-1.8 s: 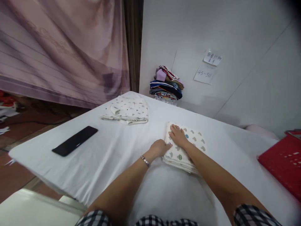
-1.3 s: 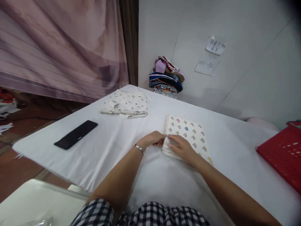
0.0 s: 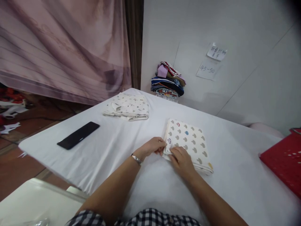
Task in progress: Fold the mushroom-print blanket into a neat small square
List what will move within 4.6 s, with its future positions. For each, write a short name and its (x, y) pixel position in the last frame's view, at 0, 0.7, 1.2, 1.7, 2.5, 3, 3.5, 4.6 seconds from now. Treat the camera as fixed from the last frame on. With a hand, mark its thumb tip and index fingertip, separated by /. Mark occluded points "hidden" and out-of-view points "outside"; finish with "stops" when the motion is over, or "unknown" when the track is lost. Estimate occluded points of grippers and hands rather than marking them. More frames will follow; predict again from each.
mushroom-print blanket: (187, 144) (186, 144) (186, 144) (185, 144) (186, 144) (167, 140) (169, 141) (171, 141)
left hand: (168, 145)/(165, 146) (171, 145)/(164, 149) (170, 144)/(165, 149) (167, 146)/(163, 147) (168, 144)/(164, 134) (151, 129)/(149, 122) (174, 158)/(175, 149) (175, 165)/(176, 153)
right hand: (171, 155)/(169, 152) (172, 156)/(169, 153) (203, 151)/(205, 144) (204, 152)/(208, 147) (203, 154)/(207, 147) (197, 160)/(194, 151) (196, 142)/(193, 135) (199, 143)/(195, 135)

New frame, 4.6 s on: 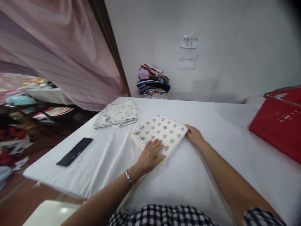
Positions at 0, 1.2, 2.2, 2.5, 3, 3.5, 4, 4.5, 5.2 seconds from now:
left hand: (163, 156)/(164, 145) (134, 134)/(135, 133) (136, 139)/(141, 139) (137, 137)/(140, 137) (135, 141)/(138, 140) (152, 137)/(152, 131) (155, 140)/(152, 133) stops
right hand: (188, 131)/(183, 124) (158, 168)/(151, 157) (156, 156)/(154, 155) (155, 156)/(155, 156) (155, 157)/(154, 161) (154, 161)/(152, 161) (162, 138)/(159, 136) (168, 135)/(168, 128) (170, 126)/(173, 123)

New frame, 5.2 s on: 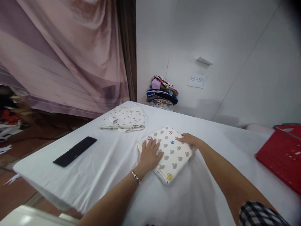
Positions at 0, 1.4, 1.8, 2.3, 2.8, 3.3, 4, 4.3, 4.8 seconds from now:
mushroom-print blanket: (167, 152) (184, 161) (185, 160) (185, 158) (181, 161) (185, 162) stops
left hand: (162, 152)/(160, 144) (169, 149)/(167, 142) (169, 149)/(168, 142) (169, 148)/(168, 142) (162, 161)/(157, 167) (170, 171)/(161, 174) (162, 172)/(156, 176) (166, 167)/(159, 173) (161, 168)/(157, 173)
right hand: (178, 139)/(180, 137) (194, 140)/(195, 138) (200, 146)/(200, 143) (210, 165)/(210, 159) (206, 172)/(202, 165) (188, 182)/(183, 173) (191, 179)/(187, 170) (191, 179)/(187, 170) (193, 178)/(190, 168)

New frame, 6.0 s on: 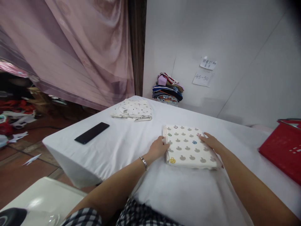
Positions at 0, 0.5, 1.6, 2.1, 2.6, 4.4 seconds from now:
mushroom-print blanket: (189, 146) (193, 139) (194, 137) (195, 138) (195, 138) (189, 139)
left hand: (168, 145)/(165, 139) (175, 136)/(171, 130) (176, 141)/(174, 143) (179, 148)/(176, 149) (181, 154)/(175, 151) (177, 147)/(174, 149)
right hand: (199, 136)/(203, 134) (204, 131)/(210, 129) (179, 150)/(176, 143) (181, 151)/(178, 142) (180, 152)/(176, 142) (172, 124)/(174, 126)

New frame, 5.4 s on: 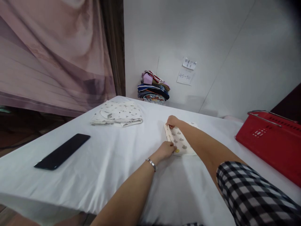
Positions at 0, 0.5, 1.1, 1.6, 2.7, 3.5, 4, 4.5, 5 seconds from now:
left hand: (175, 148)/(173, 151) (176, 149)/(172, 151) (177, 149)/(171, 151) (177, 148)/(172, 151) (165, 131)/(166, 130) (171, 128)/(170, 124) (172, 128)/(170, 124) (170, 134)/(165, 127) (166, 155)/(178, 144)
right hand: (165, 126)/(166, 127) (167, 130)/(172, 131) (169, 133)/(171, 135) (167, 138)/(170, 136) (170, 150)/(166, 143) (178, 156)/(171, 153) (198, 135)/(200, 131) (199, 136)/(200, 131) (203, 140)/(204, 136)

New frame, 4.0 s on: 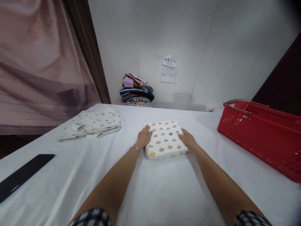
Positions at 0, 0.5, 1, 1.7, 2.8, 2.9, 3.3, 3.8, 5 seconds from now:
mushroom-print blanket: (165, 139) (166, 138) (168, 139) (169, 140) (184, 138) (186, 145) (169, 153) (170, 152) (168, 155)
left hand: (151, 132)/(151, 127) (148, 139)/(145, 131) (143, 162)/(155, 148) (148, 156)/(160, 152) (152, 147)/(154, 130) (152, 136)/(151, 121) (149, 133)/(149, 135) (148, 131)/(146, 133) (153, 180)/(154, 174)
right hand: (179, 135)/(182, 130) (180, 135)/(182, 130) (183, 139)/(186, 134) (197, 155)/(188, 145) (213, 124)/(211, 113) (214, 114)/(214, 105) (179, 131)/(180, 130) (178, 133)/(180, 129) (173, 175)/(166, 165)

